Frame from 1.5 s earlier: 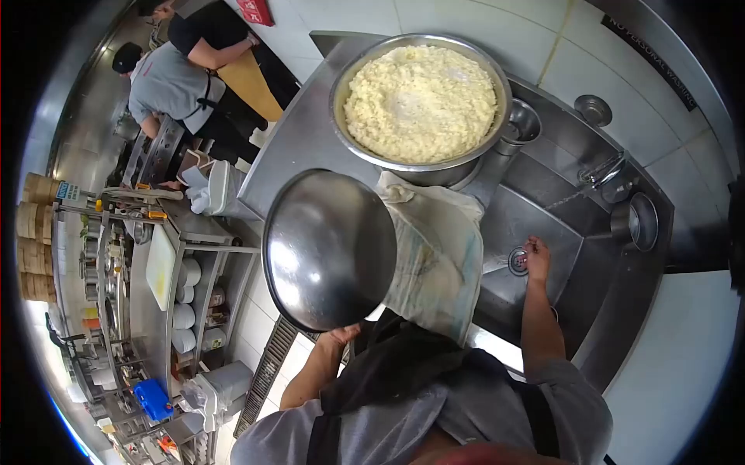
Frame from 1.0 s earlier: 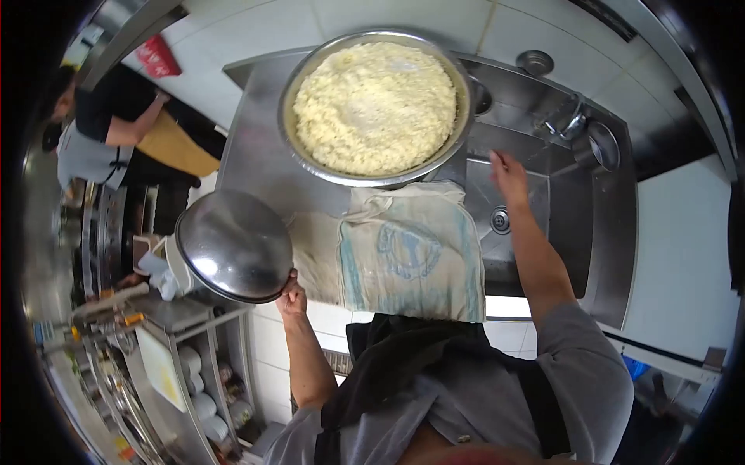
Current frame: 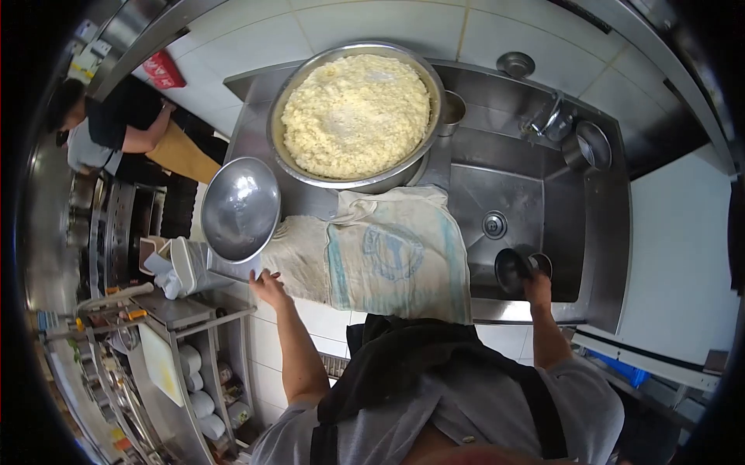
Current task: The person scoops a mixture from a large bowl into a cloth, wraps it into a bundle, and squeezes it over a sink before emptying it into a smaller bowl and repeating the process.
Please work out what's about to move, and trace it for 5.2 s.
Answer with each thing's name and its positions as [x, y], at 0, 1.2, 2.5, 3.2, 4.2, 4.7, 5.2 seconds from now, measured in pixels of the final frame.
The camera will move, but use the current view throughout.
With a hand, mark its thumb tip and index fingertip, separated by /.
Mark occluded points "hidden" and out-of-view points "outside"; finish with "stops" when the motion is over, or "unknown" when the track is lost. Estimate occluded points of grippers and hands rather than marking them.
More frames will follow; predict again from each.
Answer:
small steel bowl: [513, 271] [367, 69] [366, 83] [382, 73] [437, 223] [388, 237] [424, 170]
left hand: [265, 271]/[253, 269] [304, 168]/[303, 167] [301, 168]/[303, 169] [296, 205]/[297, 202] [334, 285]/[335, 277] [325, 281]/[324, 270] [309, 268]/[306, 260]
right hand: [527, 277]/[531, 274] [399, 52]/[395, 41] [391, 90]/[395, 88] [414, 79]/[419, 70] [467, 240]/[469, 218] [421, 248]/[400, 229] [468, 190]/[474, 150]

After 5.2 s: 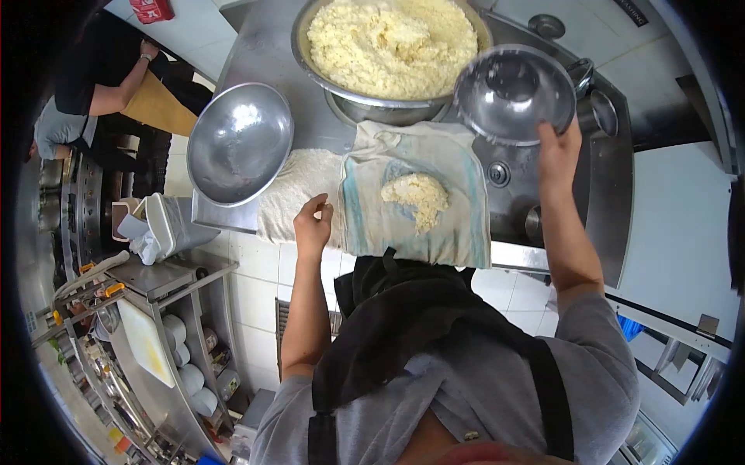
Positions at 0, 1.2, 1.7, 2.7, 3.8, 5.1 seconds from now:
small steel bowl: [514, 95] [436, 15] [471, 11] [429, 159] [445, 14] hidden
left hand: [328, 206]/[325, 196] [336, 81]/[329, 72] [327, 123]/[311, 113] [341, 220]/[337, 206] [327, 208]/[322, 195] [331, 144]/[334, 145]
right hand: [541, 125]/[550, 90] [457, 8]/[450, 1] [506, 23]/[503, 17] [460, 178]/[444, 157] [475, 9]/outside [496, 140]/[488, 128]

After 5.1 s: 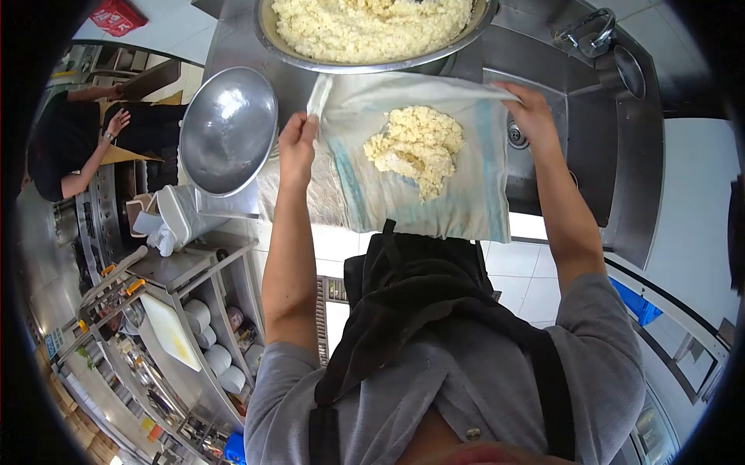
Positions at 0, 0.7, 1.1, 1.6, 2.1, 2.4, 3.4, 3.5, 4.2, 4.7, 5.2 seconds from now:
white cloth with blue print: [416, 157] [422, 187] [418, 191] [431, 212] [417, 189] [417, 178] [455, 166] [470, 134] [451, 145] [477, 165] [481, 166]
left hand: [312, 119]/[317, 120] [358, 240]/[341, 231] [381, 249]/[376, 245] [334, 197]/[310, 172] [335, 150]/[333, 135] [383, 181]/[378, 134] [409, 165]/[408, 149] [424, 134]/[425, 120] [421, 108]/[405, 121] [433, 133]/[449, 130] [458, 180]/[465, 162]
right hand: [503, 98]/[493, 84] [485, 236]/[480, 208] [492, 227]/[487, 222] [500, 162]/[502, 163] [471, 183]/[484, 141] [461, 186]/[464, 146] [505, 164]/[499, 149] [517, 148]/[517, 130] [507, 164]/[498, 151] [504, 169]/[499, 152] [509, 142]/[497, 125]

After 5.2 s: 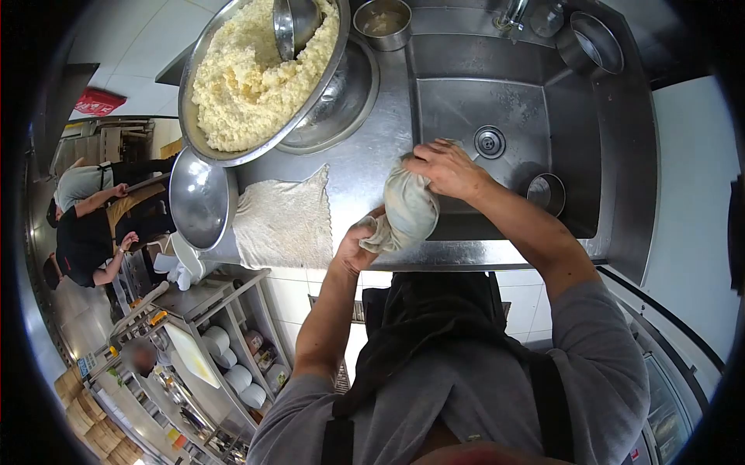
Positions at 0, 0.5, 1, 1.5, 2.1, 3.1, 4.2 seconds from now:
white cloth with blue print: [409, 206] [423, 204] [407, 184] [411, 180] [415, 187] [413, 207] [408, 138]
left hand: [371, 230]/[392, 204] [404, 255]/[420, 230] [372, 189]/[375, 169] [404, 161]/[378, 161] [397, 167]/[390, 162] [405, 216]/[395, 209] [383, 139]/[377, 141]
right hand: [430, 176]/[406, 164] [451, 182]/[428, 177] [434, 193]/[433, 186] [441, 193]/[438, 184] [431, 189]/[430, 184] [440, 209]/[440, 197] [440, 140]/[436, 126]

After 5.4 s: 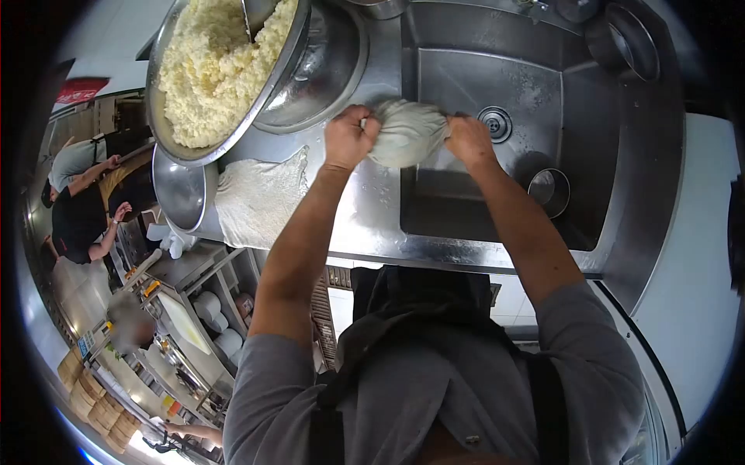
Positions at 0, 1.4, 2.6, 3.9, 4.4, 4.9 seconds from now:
white cloth with blue print: [406, 133] [428, 167] [130, 228] [135, 243] [119, 246] [118, 239]
left hand: [374, 118]/[370, 117] [392, 144]/[391, 147] [135, 229]/[136, 211] [129, 243]/[122, 234] [112, 239]/[109, 233] [101, 235]/[97, 231]
right hand: [447, 139]/[446, 131] [470, 173]/[474, 158] [111, 219]/[102, 204] [100, 247]/[99, 232] [93, 258]/[89, 242] [100, 241]/[88, 227]

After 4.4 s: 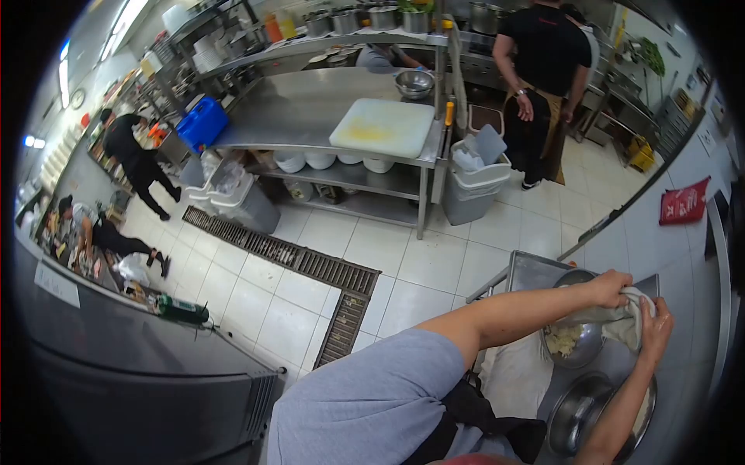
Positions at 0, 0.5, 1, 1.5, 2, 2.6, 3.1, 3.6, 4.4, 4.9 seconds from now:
white cloth with blue print: [617, 319] [621, 327] [613, 332] [627, 315] [630, 320] [633, 309] [630, 290] [642, 284] [621, 345] [610, 455]
left hand: [623, 304]/[625, 289] [637, 303]/[640, 290] [631, 300]/[636, 284] [651, 283]/[651, 266] [652, 306]/[648, 303] [671, 272]/[663, 271] [685, 214]/[679, 206] [700, 192]/[696, 183] [551, 413]/[561, 410] [590, 413]/[590, 399]
right hand: [643, 299]/[650, 306] [639, 327]/[653, 321] [642, 322]/[656, 314] [664, 302]/[675, 297] [664, 288]/[670, 286] [657, 330]/[686, 305] [667, 346]/[677, 329] [676, 337]/[681, 324] [692, 320]/[697, 314] unknown

